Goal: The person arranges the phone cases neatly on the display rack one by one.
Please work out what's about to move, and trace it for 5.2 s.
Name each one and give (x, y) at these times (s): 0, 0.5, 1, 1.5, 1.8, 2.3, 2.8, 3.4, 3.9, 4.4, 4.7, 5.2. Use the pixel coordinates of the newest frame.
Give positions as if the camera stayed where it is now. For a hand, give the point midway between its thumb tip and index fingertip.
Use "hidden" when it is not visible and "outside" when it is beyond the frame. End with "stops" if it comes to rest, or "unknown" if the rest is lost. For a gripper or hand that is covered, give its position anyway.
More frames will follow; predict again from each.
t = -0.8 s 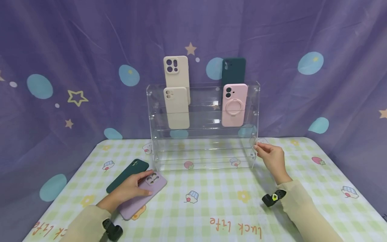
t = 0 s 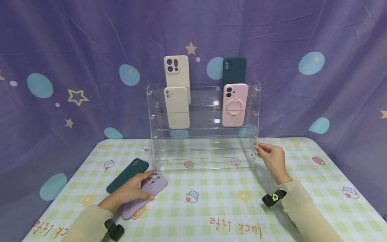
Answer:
lavender phone case: (143, 195) (141, 198) (140, 198) (160, 165) (187, 144) (212, 115) (231, 108) (236, 121) (235, 128) stops
left hand: (150, 182) (149, 182) (149, 173) (162, 142) (184, 121) (201, 94) (216, 94) (223, 109) (224, 115) (223, 117) (222, 118) (223, 122)

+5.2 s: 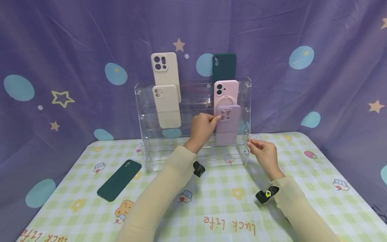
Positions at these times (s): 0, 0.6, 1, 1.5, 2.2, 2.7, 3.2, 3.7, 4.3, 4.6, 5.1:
dark green phone case: (119, 180) (119, 180) (119, 180) (119, 180) (119, 180) (121, 181) (121, 181) (122, 181) (116, 183) (109, 178) (109, 147)
left hand: (214, 120) (212, 123) (208, 121) (158, 133) (119, 161) (123, 171) (120, 173) (121, 174) (115, 168) (109, 162) (97, 135)

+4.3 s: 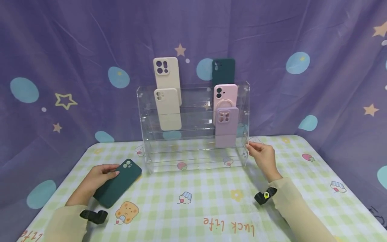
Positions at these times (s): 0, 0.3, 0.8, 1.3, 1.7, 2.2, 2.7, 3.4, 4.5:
dark green phone case: (118, 183) (111, 177) (114, 145) (151, 116) (165, 114) (170, 125) (171, 128) (172, 131) hidden
left hand: (116, 170) (110, 163) (100, 135) (134, 111) (149, 112) (157, 121) (157, 123) (157, 127) unknown

